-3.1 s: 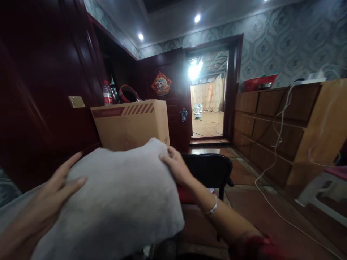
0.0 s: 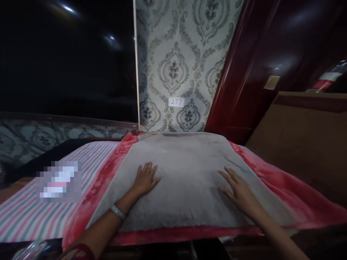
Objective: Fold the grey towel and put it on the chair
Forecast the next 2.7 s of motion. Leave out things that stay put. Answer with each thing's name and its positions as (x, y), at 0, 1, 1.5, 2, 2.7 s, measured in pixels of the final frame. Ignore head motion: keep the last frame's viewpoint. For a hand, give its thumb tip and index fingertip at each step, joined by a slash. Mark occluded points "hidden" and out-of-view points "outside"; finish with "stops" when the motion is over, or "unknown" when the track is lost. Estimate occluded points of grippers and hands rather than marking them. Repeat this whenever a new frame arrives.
large grey plush towel: (185, 181) (189, 167) (190, 161) (192, 162) (195, 166)
left hand: (157, 179)/(156, 167) (138, 159)/(139, 157) (140, 137)/(138, 139) unknown
right hand: (222, 186)/(219, 172) (154, 172)/(151, 164) (152, 176)/(148, 167) stops

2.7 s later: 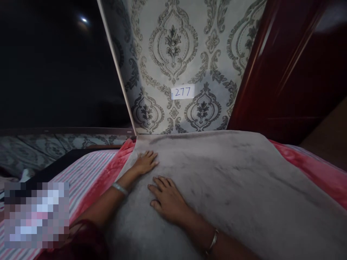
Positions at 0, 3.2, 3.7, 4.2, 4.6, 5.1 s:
large grey plush towel: (217, 191) hidden (211, 202) (212, 197) (194, 194) (190, 191)

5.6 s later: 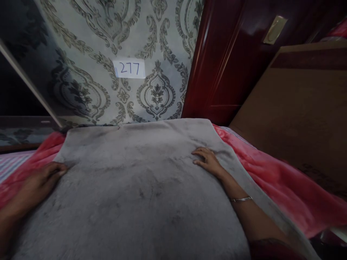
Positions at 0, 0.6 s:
large grey plush towel: (144, 188) (149, 193)
right hand: (192, 160)/(191, 154) (195, 157)/(195, 159)

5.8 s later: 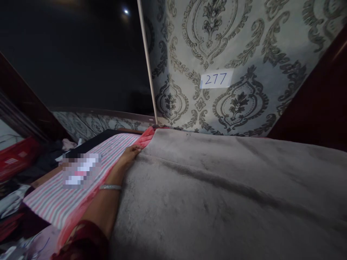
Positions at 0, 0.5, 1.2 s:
large grey plush towel: (222, 199) (227, 209) (215, 209)
left hand: (145, 149)/(143, 150) (155, 160)/(155, 155) (154, 159)/(151, 160)

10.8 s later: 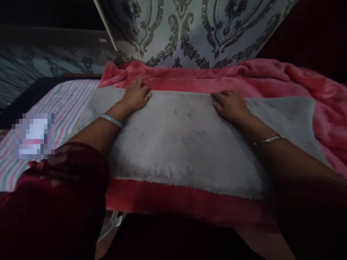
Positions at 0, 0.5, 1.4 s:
left hand: (154, 98)/(155, 89) (143, 96)/(142, 92) (146, 92)/(145, 92)
right hand: (211, 106)/(208, 97) (218, 105)/(214, 98) (214, 96)/(214, 97)

